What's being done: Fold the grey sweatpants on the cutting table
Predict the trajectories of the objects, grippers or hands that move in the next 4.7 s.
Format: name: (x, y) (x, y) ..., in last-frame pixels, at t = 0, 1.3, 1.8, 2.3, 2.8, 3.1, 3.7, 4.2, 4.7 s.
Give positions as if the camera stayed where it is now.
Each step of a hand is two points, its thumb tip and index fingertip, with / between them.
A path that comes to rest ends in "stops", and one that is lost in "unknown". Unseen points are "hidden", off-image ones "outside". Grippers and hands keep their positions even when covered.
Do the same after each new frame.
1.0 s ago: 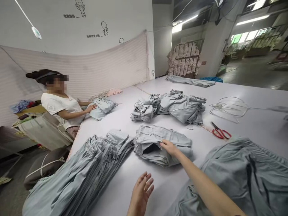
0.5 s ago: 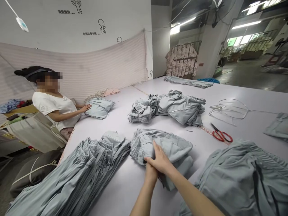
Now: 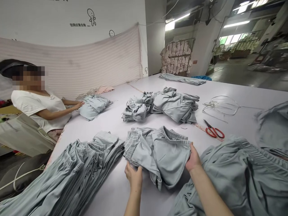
grey sweatpants: (160, 155) outside outside outside outside outside outside outside outside
right hand: (187, 142)/(181, 141) outside/(272, 149) outside outside outside/(278, 188) outside/(281, 173) outside/(281, 183) (282, 154)/(272, 151) outside

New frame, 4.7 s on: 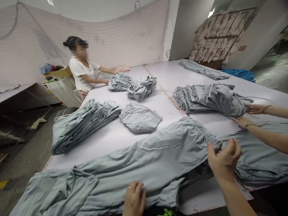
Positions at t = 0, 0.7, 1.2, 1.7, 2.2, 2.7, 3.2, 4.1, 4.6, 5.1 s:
grey sweatpants: (140, 165) (147, 168) (133, 175) (129, 178) (144, 174) (145, 171) (131, 175) (165, 132) stops
left hand: (141, 194)/(143, 188) (72, 202)/(72, 185) (48, 190)/(54, 188) (65, 188)/(66, 186) (73, 215)/(81, 205) (62, 193)/(62, 186) outside unknown
right hand: (200, 149)/(211, 143) (171, 172)/(174, 171) (171, 183)/(178, 187) (156, 180)/(158, 170) (72, 193)/(77, 185) (95, 209)/(98, 191) (47, 189)/(53, 186) unknown

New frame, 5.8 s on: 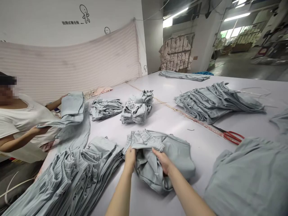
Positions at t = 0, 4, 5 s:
grey sweatpants: (158, 159) outside hidden
right hand: (152, 149)/(149, 149) outside/(205, 199) unknown

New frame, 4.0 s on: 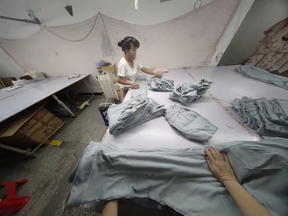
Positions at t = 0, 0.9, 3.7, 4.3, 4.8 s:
grey sweatpants: (194, 171) (190, 179) (235, 136) stops
grey sweatpants: (190, 123) (190, 123) (186, 120) (196, 122) (194, 122)
right hand: (207, 156)/(204, 149) (131, 168)/(133, 169) (208, 117)/(209, 118) (181, 118)/(187, 115) (202, 117)/(203, 118)

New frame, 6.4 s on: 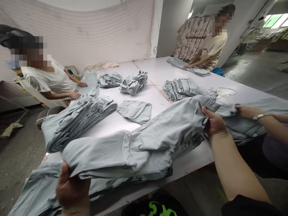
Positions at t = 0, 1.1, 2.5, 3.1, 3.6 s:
grey sweatpants: (146, 144) (144, 158) (130, 155) (123, 162) (124, 158)
left hand: (65, 163)/(74, 152) (93, 164)/(88, 163) (58, 213)/(58, 207) outside (37, 209)/(35, 213)
right hand: (197, 110)/(191, 108) (177, 130)/(181, 127) (99, 159)/(102, 156) (54, 190)/(52, 189) (117, 156)/(116, 157)

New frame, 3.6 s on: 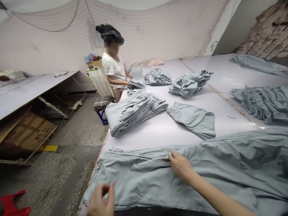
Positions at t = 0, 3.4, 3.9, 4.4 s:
grey sweatpants: (198, 173) (226, 161) (236, 153) (236, 153)
right hand: (172, 161)/(170, 161) (200, 143)/(194, 143) (187, 126)/(187, 121) (196, 113)/(188, 113)

